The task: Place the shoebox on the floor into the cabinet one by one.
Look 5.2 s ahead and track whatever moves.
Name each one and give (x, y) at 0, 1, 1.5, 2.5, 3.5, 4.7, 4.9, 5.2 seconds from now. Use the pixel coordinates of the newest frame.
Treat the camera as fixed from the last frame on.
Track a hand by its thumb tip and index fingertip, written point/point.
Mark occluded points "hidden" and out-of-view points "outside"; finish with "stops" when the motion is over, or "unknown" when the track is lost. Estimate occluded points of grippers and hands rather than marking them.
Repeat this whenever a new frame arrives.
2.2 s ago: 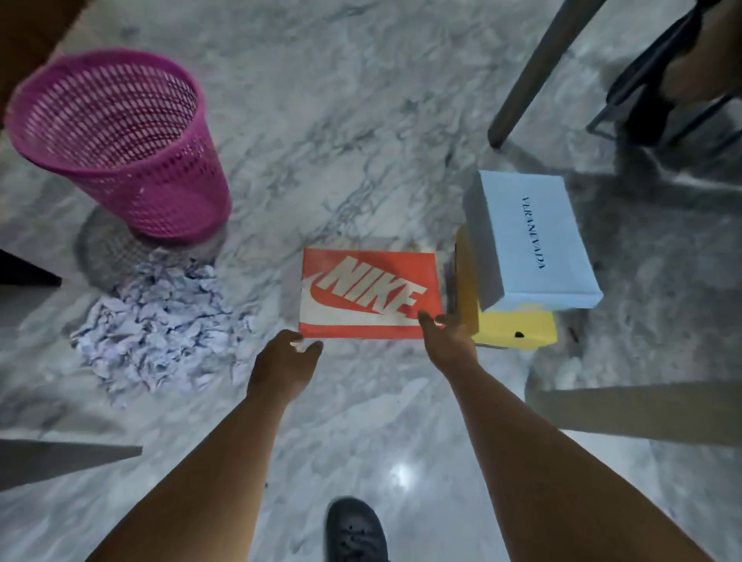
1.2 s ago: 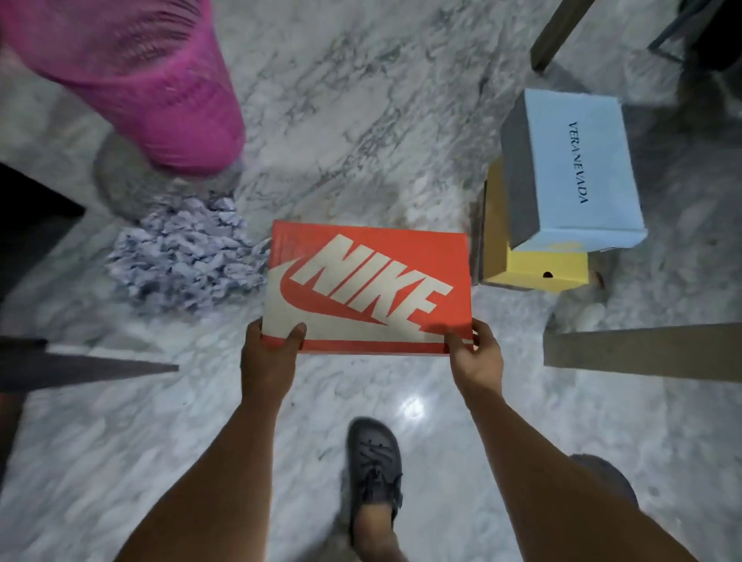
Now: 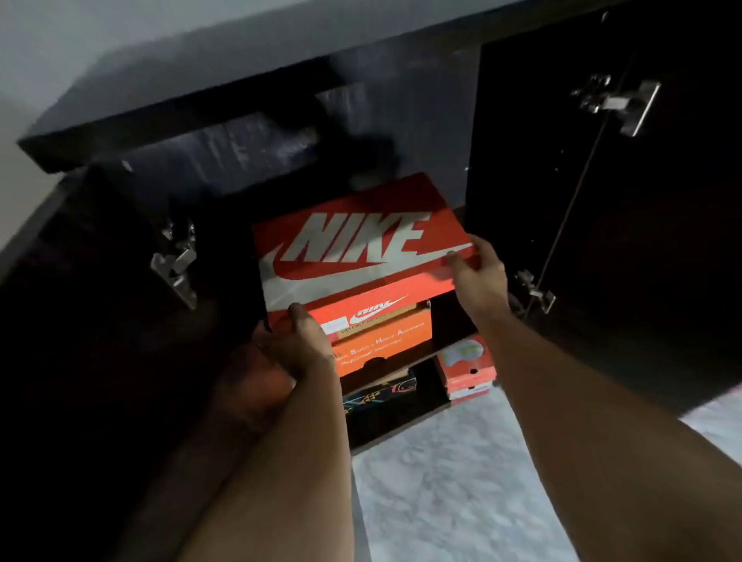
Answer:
orange Nike shoebox: (362, 255) (325, 249) stops
light blue Veranevada shoebox: outside outside outside outside (577, 529) (442, 278) (441, 279) (424, 268)
left hand: (298, 307)/(267, 315) (353, 309)/(344, 318) outside outside outside (459, 305)/(440, 314) (460, 314)/(440, 332) (569, 458)/(552, 461)
right hand: (448, 255)/(460, 237) (463, 275)/(475, 279) outside outside outside (492, 293)/(510, 277) (505, 307)/(531, 291) (629, 483)/(656, 488)

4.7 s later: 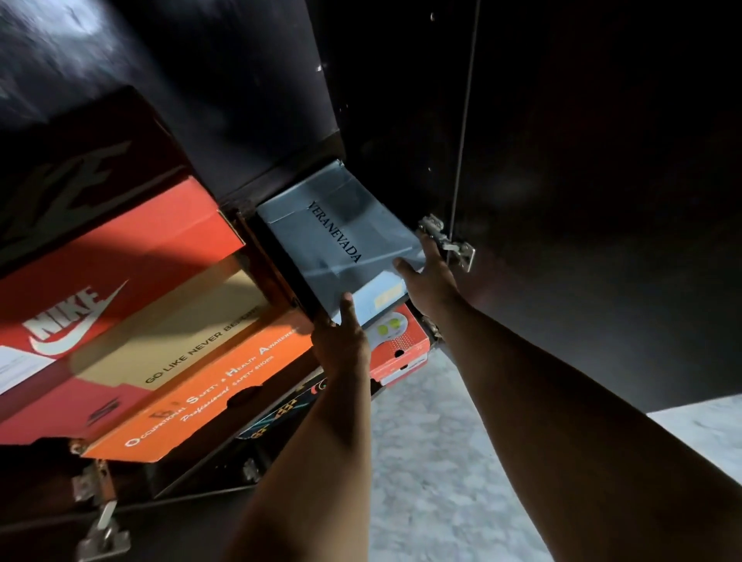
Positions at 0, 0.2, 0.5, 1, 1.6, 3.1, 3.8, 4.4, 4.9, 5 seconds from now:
light blue Veranevada shoebox: (342, 241) (346, 246) (383, 296) stops
yellow Lace Lynelle shoebox: outside outside outside outside outside (393, 277) (340, 209) (329, 215) stops
left hand: (343, 292)/(326, 305) (343, 309)/(334, 329) (525, 484)/(503, 486) outside outside (369, 370)/(338, 354) (342, 257)/(324, 243) outside/(586, 561) outside outside
right hand: (392, 259)/(417, 229) (411, 280)/(445, 246) (606, 505)/(637, 489) outside outside (453, 370)/(479, 354) (394, 206)/(404, 181) (711, 537)/(690, 538) outside outside

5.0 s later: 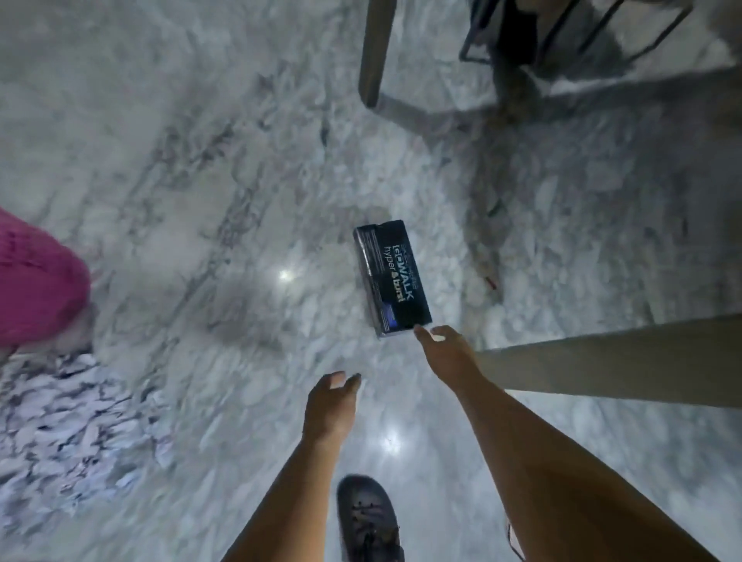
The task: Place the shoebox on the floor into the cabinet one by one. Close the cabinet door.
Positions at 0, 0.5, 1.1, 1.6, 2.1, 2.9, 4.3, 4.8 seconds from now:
black Skechers shoebox: (393, 277) (387, 287) (290, 463) hidden hidden hidden hidden hidden
left hand: (361, 381)/(351, 376) (386, 319)/(380, 318) outside/(300, 534) unknown
right hand: (414, 325)/(427, 334) (404, 317)/(405, 310) (350, 534)/(339, 500) unknown

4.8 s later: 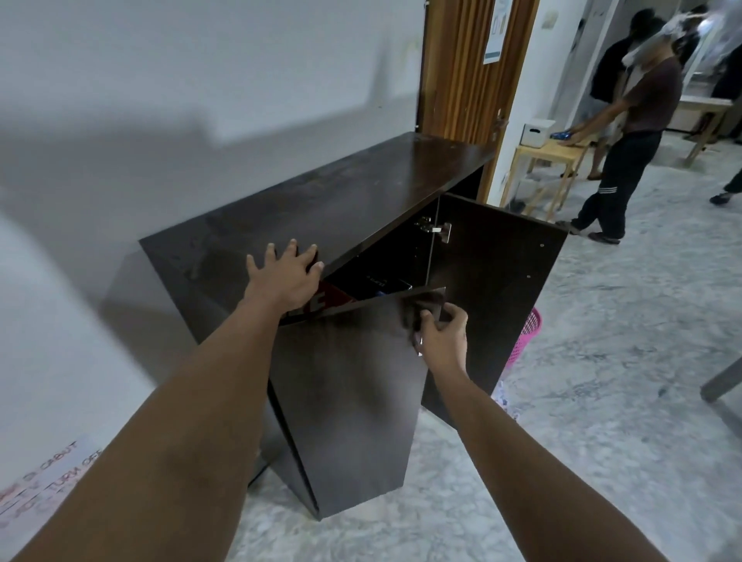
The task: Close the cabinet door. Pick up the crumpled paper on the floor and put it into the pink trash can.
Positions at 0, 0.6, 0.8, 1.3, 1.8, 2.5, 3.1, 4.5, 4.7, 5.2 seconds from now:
dark brown cabinet door: (354, 394) (329, 370) (330, 402) (330, 402) (330, 402) (330, 402) (330, 402) (330, 402) hidden hidden
dark brown cabinet door: (493, 301) (493, 301) (493, 301) (477, 306) (434, 311) (406, 320) (411, 282) hidden hidden hidden
left hand: (319, 262)/(313, 245) (327, 257)/(316, 239) (366, 247)/(344, 226) (387, 234)/(382, 205) (383, 236)/(382, 207) (383, 236)/(380, 207) (383, 234)/(381, 208) (502, 373)/(497, 366) (478, 382)/(478, 370) (472, 391)/(475, 382)
right hand: (425, 310)/(437, 308) (373, 268)/(367, 272) (417, 239)/(412, 242) (534, 226)/(534, 232) (448, 269)/(442, 263) (403, 255)/(397, 250) (396, 255)/(390, 259) (527, 371)/(529, 375) (501, 388)/(501, 385) (486, 395)/(488, 385)

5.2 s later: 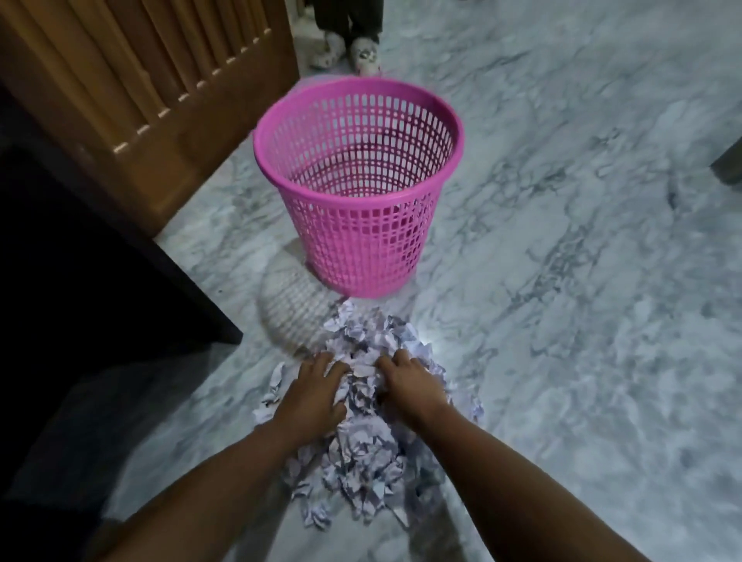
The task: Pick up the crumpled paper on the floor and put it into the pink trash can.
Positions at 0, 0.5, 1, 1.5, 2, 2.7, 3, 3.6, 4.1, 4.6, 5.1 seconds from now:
handful of crumpled paper: (342, 382) (339, 363) (329, 282) (327, 5) hidden hidden hidden hidden hidden hidden hidden
handful of crumpled paper: (383, 373) (389, 345) (402, 176) (387, 84) hidden hidden hidden hidden hidden hidden hidden
handful of crumpled paper: hidden hidden hidden hidden hidden (371, 424) (391, 422) (396, 289) (373, 129) hidden hidden
left hand: (345, 404)/(346, 370) (343, 373)/(342, 354) (328, 283)/(319, 272) outside (365, 139)/(375, 127) (342, 457)/(348, 397) (364, 442)/(367, 419) (366, 314)/(360, 319) (369, 144)/(351, 134) (381, 160)/(344, 141) (343, 357)/(330, 317)
right hand: (386, 396)/(382, 360) (401, 362)/(397, 349) (410, 199)/(405, 195) (404, 99)/(403, 94) (472, 141)/(455, 131) (395, 428)/(404, 384) (412, 407)/(418, 382) (428, 265)/(427, 275) (353, 87)/(386, 110) (498, 163)/(484, 147) (390, 380)/(406, 324)

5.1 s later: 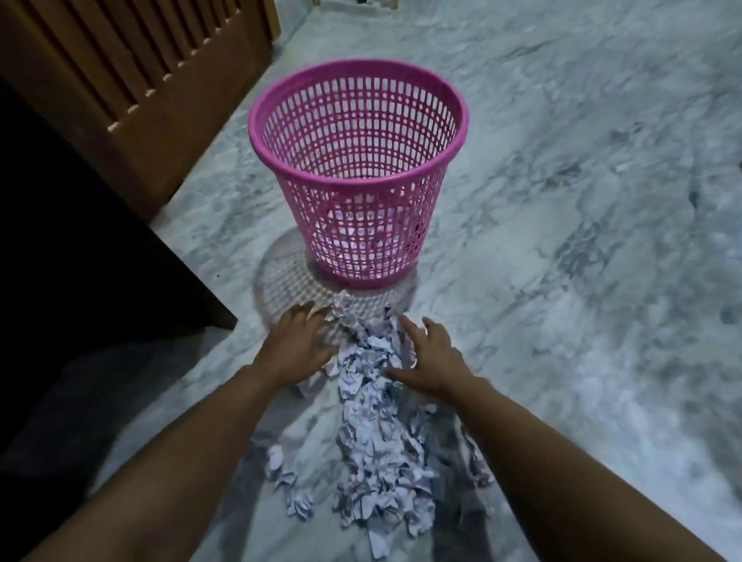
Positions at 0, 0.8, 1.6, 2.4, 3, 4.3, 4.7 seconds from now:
handful of crumpled paper: (365, 345) (376, 354) (346, 47) hidden hidden hidden hidden
handful of crumpled paper: hidden hidden (366, 432) (366, 432) (365, 434) (385, 180) (379, 136)
left hand: (336, 348)/(326, 306) (361, 373)/(357, 360) (322, 65)/(311, 70) (311, 493)/(313, 383) (353, 480)/(361, 397) (337, 168)/(343, 180) (341, 146)/(336, 136)
right hand: (383, 373)/(403, 317) (379, 363)/(396, 349) (363, 62)/(383, 87) (413, 397)/(417, 371) (384, 460)/(385, 415) (403, 171)/(411, 192) (385, 96)/(391, 64)

